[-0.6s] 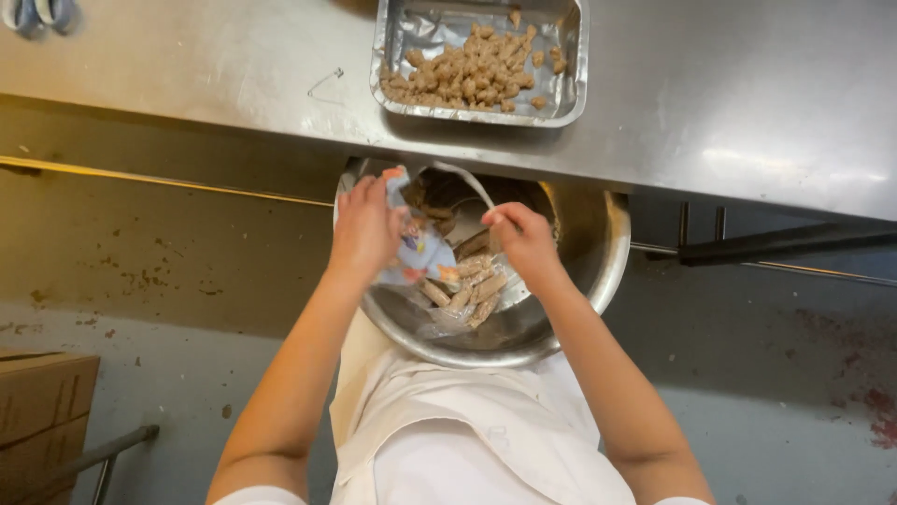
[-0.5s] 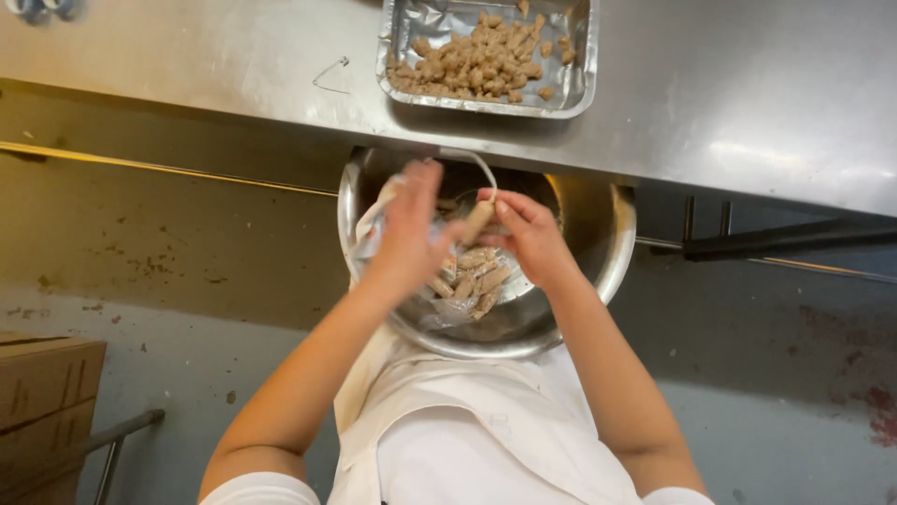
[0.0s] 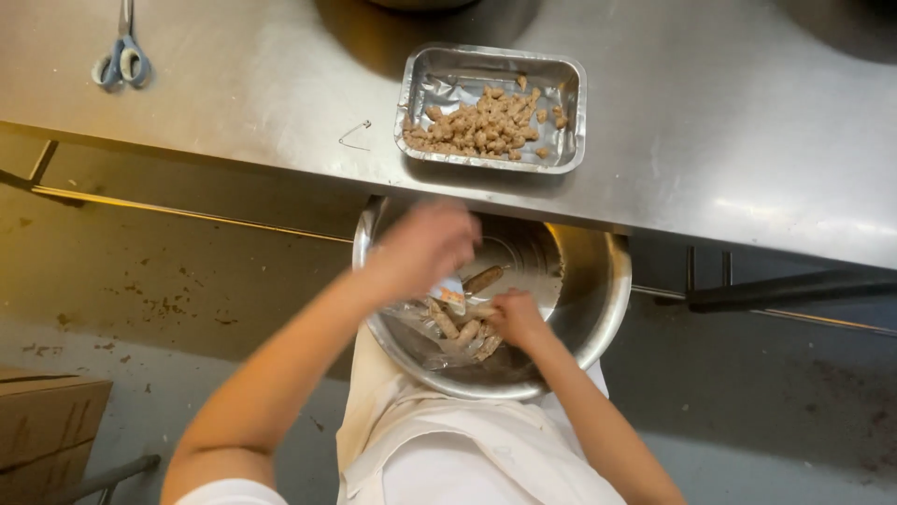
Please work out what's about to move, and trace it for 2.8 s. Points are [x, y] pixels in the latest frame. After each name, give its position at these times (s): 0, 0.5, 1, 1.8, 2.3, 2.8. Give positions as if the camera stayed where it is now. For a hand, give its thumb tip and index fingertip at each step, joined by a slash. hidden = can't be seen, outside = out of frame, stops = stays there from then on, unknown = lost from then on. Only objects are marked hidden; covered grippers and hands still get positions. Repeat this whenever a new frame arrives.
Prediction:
translucent sausage casing strip: [484, 310] [500, 245] [489, 274] [635, 278] [552, 278] [490, 278]
pale brown sausage piece: [489, 277] [499, 299] hidden hidden hidden hidden
left hand: [473, 254]/[472, 246] [513, 244]/[526, 262] [480, 265]/[499, 252] [518, 148]/[527, 135] [529, 301]/[533, 317] [371, 167]/[350, 127]
right hand: [491, 318]/[494, 312] [511, 281]/[497, 263] [504, 293]/[495, 313] [666, 337]/[645, 347] [504, 287]/[510, 280] [492, 301]/[487, 298]

